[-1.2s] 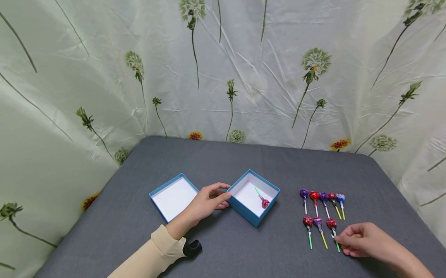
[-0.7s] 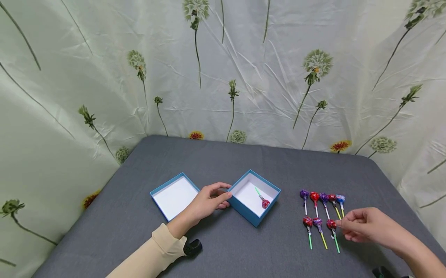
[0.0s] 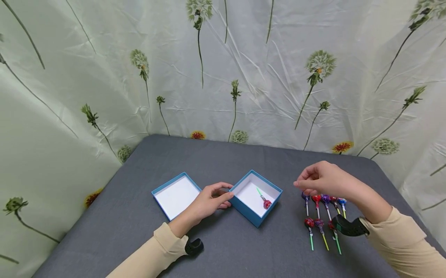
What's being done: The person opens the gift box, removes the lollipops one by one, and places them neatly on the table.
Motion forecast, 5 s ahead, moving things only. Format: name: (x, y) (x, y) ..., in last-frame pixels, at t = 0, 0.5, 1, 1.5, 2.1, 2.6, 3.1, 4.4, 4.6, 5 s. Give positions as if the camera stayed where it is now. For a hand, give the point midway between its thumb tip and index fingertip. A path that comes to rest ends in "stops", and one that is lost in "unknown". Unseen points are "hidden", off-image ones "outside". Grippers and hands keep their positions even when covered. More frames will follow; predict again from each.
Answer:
red lollipop with green stick: (265, 201) (265, 201) (265, 201) (265, 201) (262, 204) (251, 203) (251, 201) (248, 201) (247, 201) (251, 198)
right hand: (295, 188) (265, 179) (253, 186) (252, 194) (250, 199) (250, 197) (257, 193) (255, 197) (253, 199) (263, 201)

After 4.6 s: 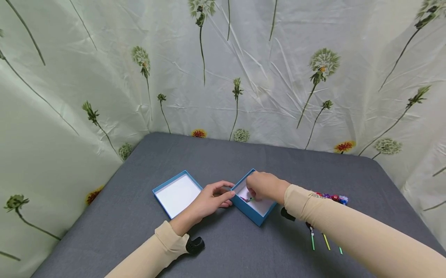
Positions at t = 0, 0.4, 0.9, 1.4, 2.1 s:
red lollipop with green stick: (249, 200) (253, 197) (262, 186) (295, 180) (338, 213)
right hand: (255, 198) (264, 201) (274, 195) (303, 196) (343, 232)

